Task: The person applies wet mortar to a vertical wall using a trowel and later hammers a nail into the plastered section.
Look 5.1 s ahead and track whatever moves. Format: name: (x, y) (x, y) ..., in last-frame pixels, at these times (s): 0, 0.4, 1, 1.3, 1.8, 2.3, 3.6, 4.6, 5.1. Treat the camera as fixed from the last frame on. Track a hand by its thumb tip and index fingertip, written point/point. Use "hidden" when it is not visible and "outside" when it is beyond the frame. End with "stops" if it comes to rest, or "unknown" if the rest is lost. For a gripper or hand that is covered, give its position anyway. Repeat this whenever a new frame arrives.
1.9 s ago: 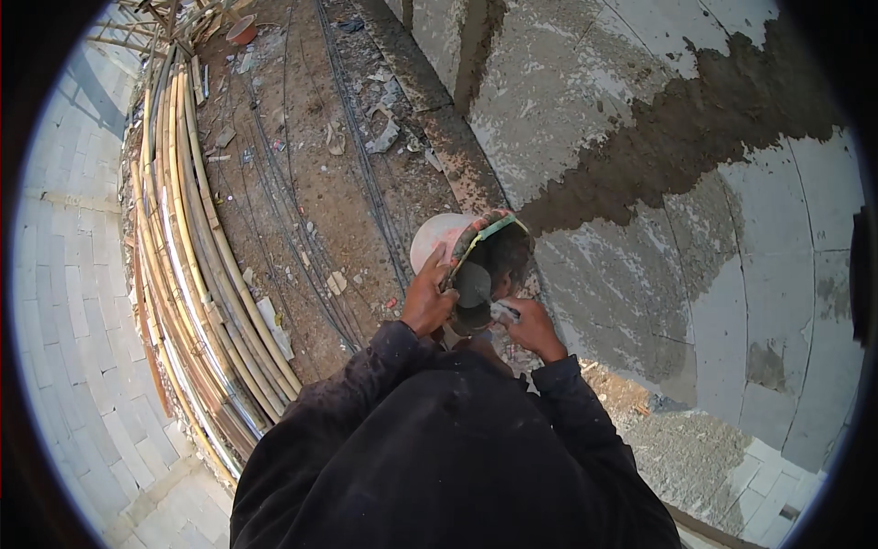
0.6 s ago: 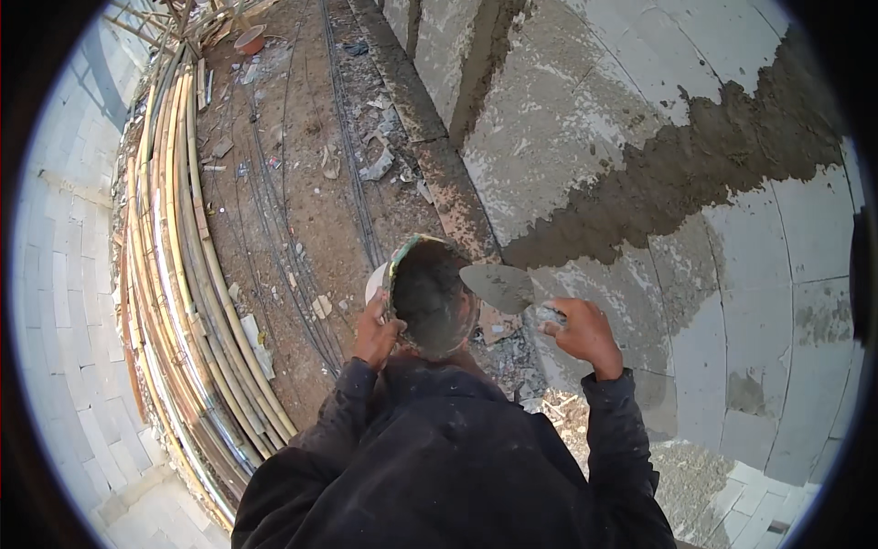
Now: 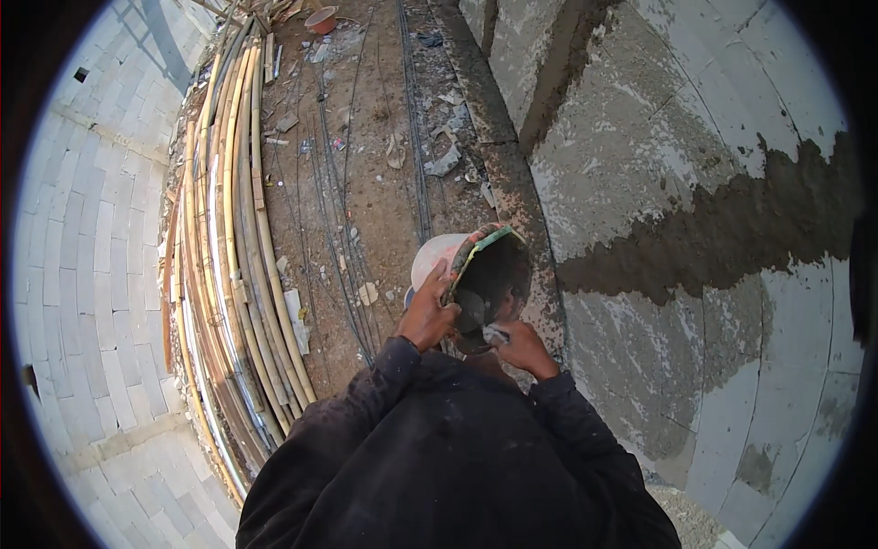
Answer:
pink mortar bucket: (473, 284) (432, 214) (461, 142) (474, 124) (479, 124) (468, 112) (478, 206) (488, 330) (490, 338)
pointed steel trowel: (477, 318) (492, 152) hidden hidden hidden hidden (501, 207) (492, 346) hidden
left hand: (452, 310)/(456, 275) (402, 226)/(411, 205) (416, 135)/(415, 139) (428, 119)/(423, 118) (437, 117)/(433, 120) (434, 96)/(436, 96) (456, 213)/(479, 213) (363, 168)/(361, 165) (339, 193)/(332, 191)
right hand: (498, 338)/(499, 327) (513, 194)/(500, 187) unknown

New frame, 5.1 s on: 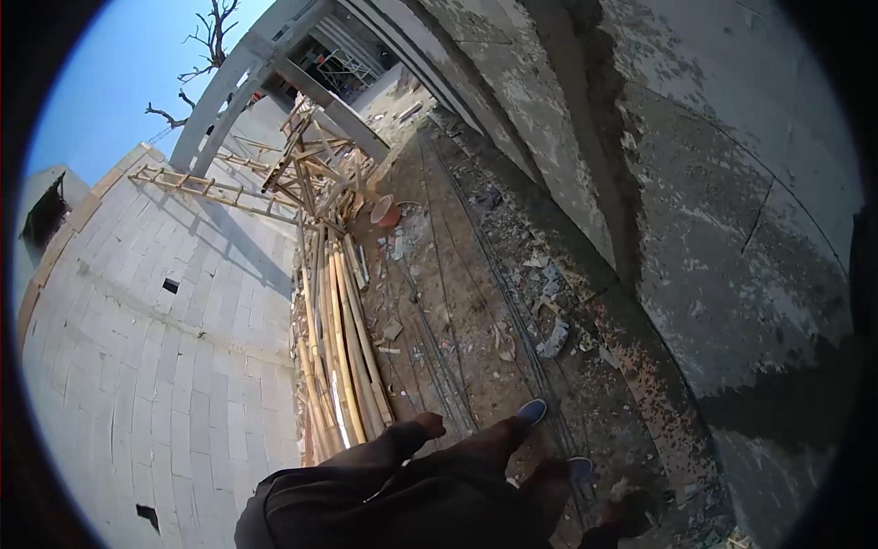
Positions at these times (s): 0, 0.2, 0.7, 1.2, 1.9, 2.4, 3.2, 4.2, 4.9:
claw hammer with wooden handle: hidden hidden hidden hidden hidden hidden (280, 129) (283, 135) (314, 144)
left hand: (443, 434)/(436, 430) (436, 444)/(433, 442) (420, 432)/(418, 432) (440, 308)/(441, 313) (408, 329)/(408, 336) (382, 225)/(384, 230) (369, 206)/(370, 210) (368, 171)/(370, 175) (333, 145)/(333, 151)
right hand: (608, 492)/(613, 492) (631, 453)/(631, 457) (636, 368)/(638, 370) (586, 337)/(592, 337) (461, 189)/(464, 191) (489, 179)/(497, 178) (319, 126)/(320, 128) (284, 148)/(282, 148) (324, 147)/(325, 148)

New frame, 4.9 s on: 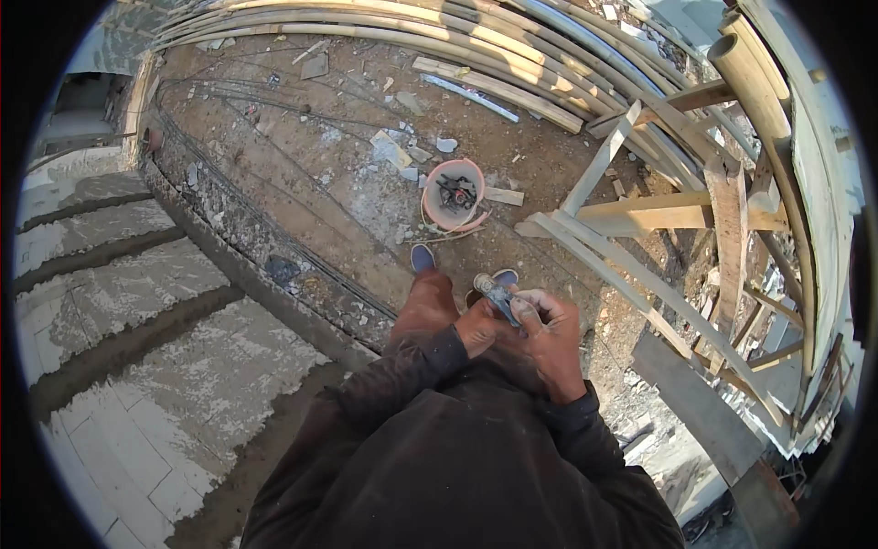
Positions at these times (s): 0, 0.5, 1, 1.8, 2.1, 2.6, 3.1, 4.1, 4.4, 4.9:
claw hammer with wooden handle: (502, 302) (421, 252) (410, 229) (385, 211) (335, 240) (178, 262) (116, 197) (99, 89) (84, 114) (77, 130)
left hand: (516, 331)/(526, 303) (443, 270)/(438, 265) (444, 256)/(442, 247) (423, 241)/(417, 238) (379, 251)/(380, 239) (195, 260)/(194, 251) (125, 212)/(129, 205) (117, 96)/(121, 94) (103, 119)/(106, 119) (59, 176)/(60, 177)
right hand: (516, 306)/(512, 301) (476, 242)/(476, 238) (452, 210)/(452, 209) (455, 205)/(453, 205) (466, 202)/(463, 199) (437, 156)/(438, 159) (143, 123)/(145, 125) (115, 91)/(113, 92) (96, 107)/(91, 109) (84, 122)/(84, 125)

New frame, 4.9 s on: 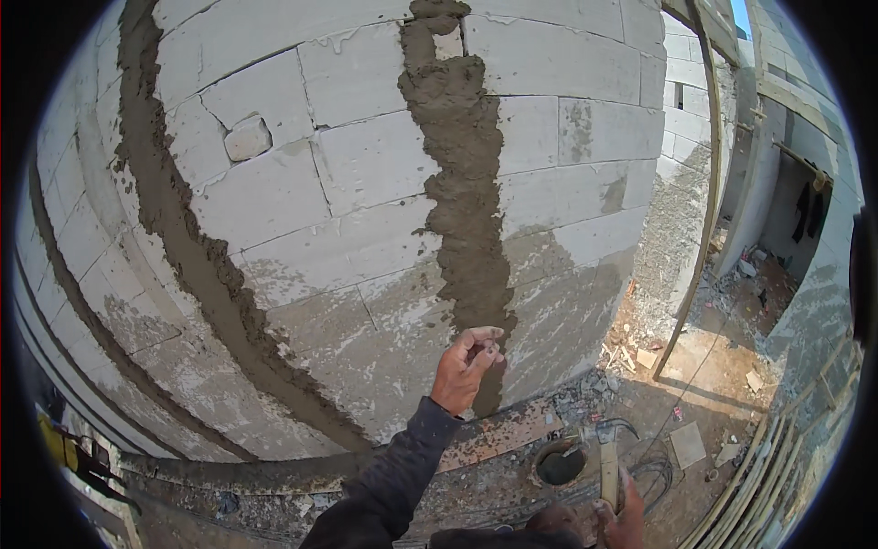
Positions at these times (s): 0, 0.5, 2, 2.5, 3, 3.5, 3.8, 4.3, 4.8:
claw hammer with wooden handle: (609, 467) (621, 303) (559, 119) (556, 84) (531, 65) (544, 67) (554, 62) (547, 63) (543, 69)
metal nail: (483, 344) (508, 62) (510, 34) (508, 34) (508, 39) stops
left hand: (492, 349)/(496, 342) (466, 77)/(461, 72) (491, 33)/(486, 27) (482, 35)/(480, 28) (482, 36)/(482, 31) (481, 40)/(479, 34) (482, 40)/(481, 36) (469, 35)/(476, 30) (430, 37)/(451, 37)
right hand: (598, 504)/(615, 473) (633, 334)/(625, 311) (565, 141)/(561, 120) (556, 107)/(558, 83) (536, 95)/(544, 73) (539, 94)/(550, 73) (545, 95)/(561, 74) (539, 95)/(553, 73) (538, 101)/(550, 79)

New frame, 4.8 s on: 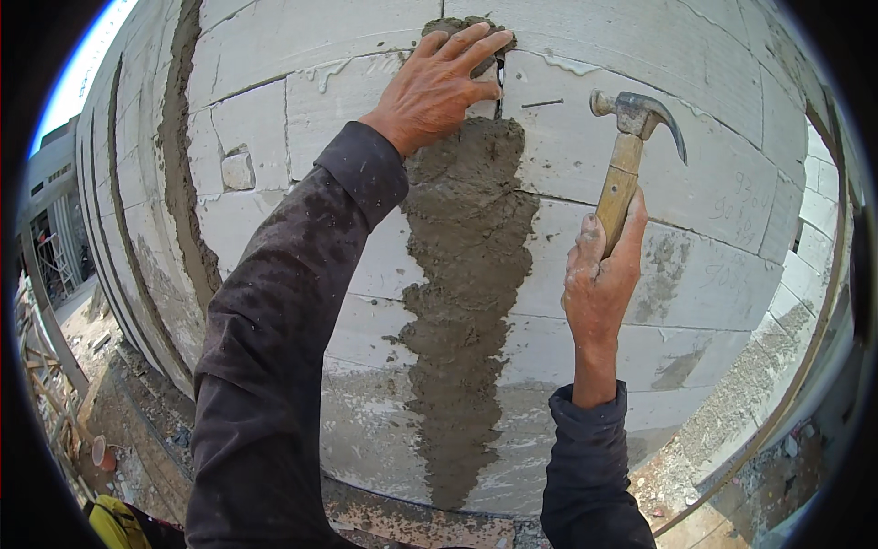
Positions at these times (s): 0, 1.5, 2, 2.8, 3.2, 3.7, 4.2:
claw hammer with wooden handle: (621, 170) (649, 185) (566, 160) (584, 172) (569, 513) outside outside
left hand: (459, 83)/(494, 88) (476, 92)/(494, 96) (475, 93)/(495, 91) (461, 99)/(495, 83) (342, 417)/(338, 395) outside outside
right hand: (596, 226)/(631, 191) (606, 215)/(635, 187) (574, 205)/(606, 174) (577, 235)/(598, 196) (571, 540)/(577, 523) outside outside

